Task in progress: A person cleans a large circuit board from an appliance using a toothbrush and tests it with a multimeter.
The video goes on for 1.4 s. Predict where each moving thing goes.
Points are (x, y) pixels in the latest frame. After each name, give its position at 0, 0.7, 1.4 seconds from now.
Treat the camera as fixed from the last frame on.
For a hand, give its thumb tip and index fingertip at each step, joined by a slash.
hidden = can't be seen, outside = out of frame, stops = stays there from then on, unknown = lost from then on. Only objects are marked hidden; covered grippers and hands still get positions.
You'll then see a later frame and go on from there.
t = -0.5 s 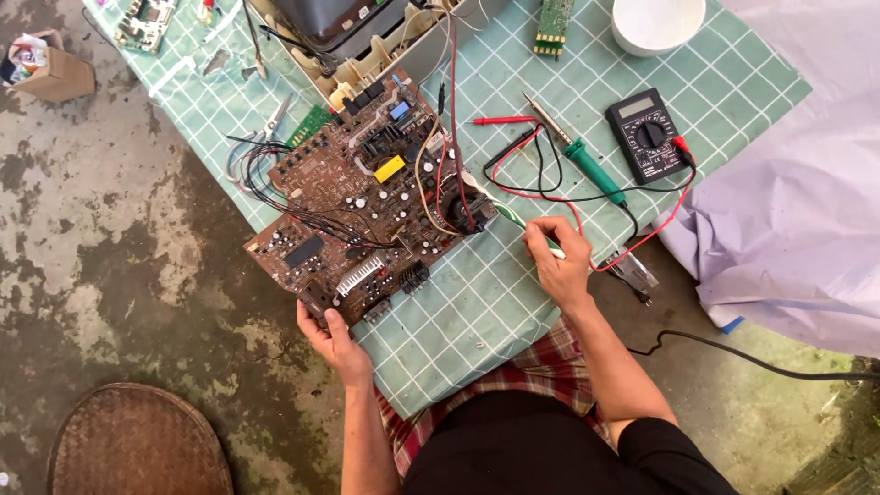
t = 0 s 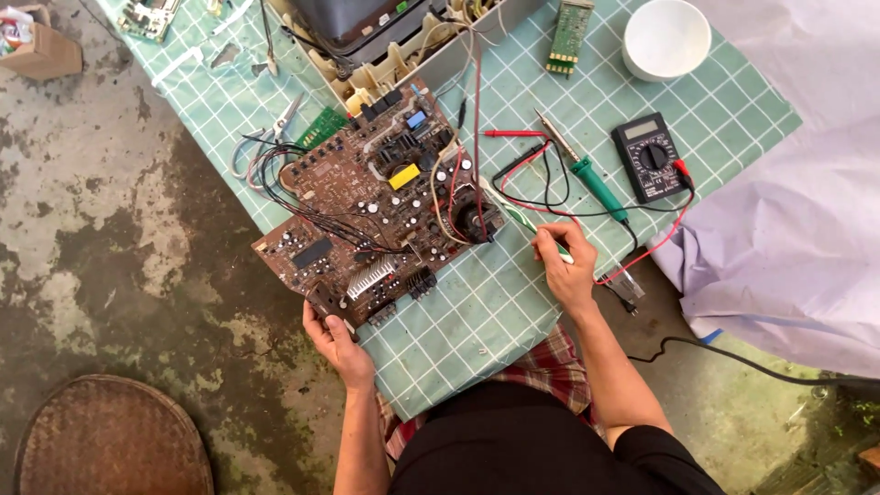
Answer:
green and white toothbrush: (525, 221) (540, 238) (549, 285)
right hand: (542, 228)/(539, 231) (564, 244)/(560, 248) (572, 288)/(571, 295)

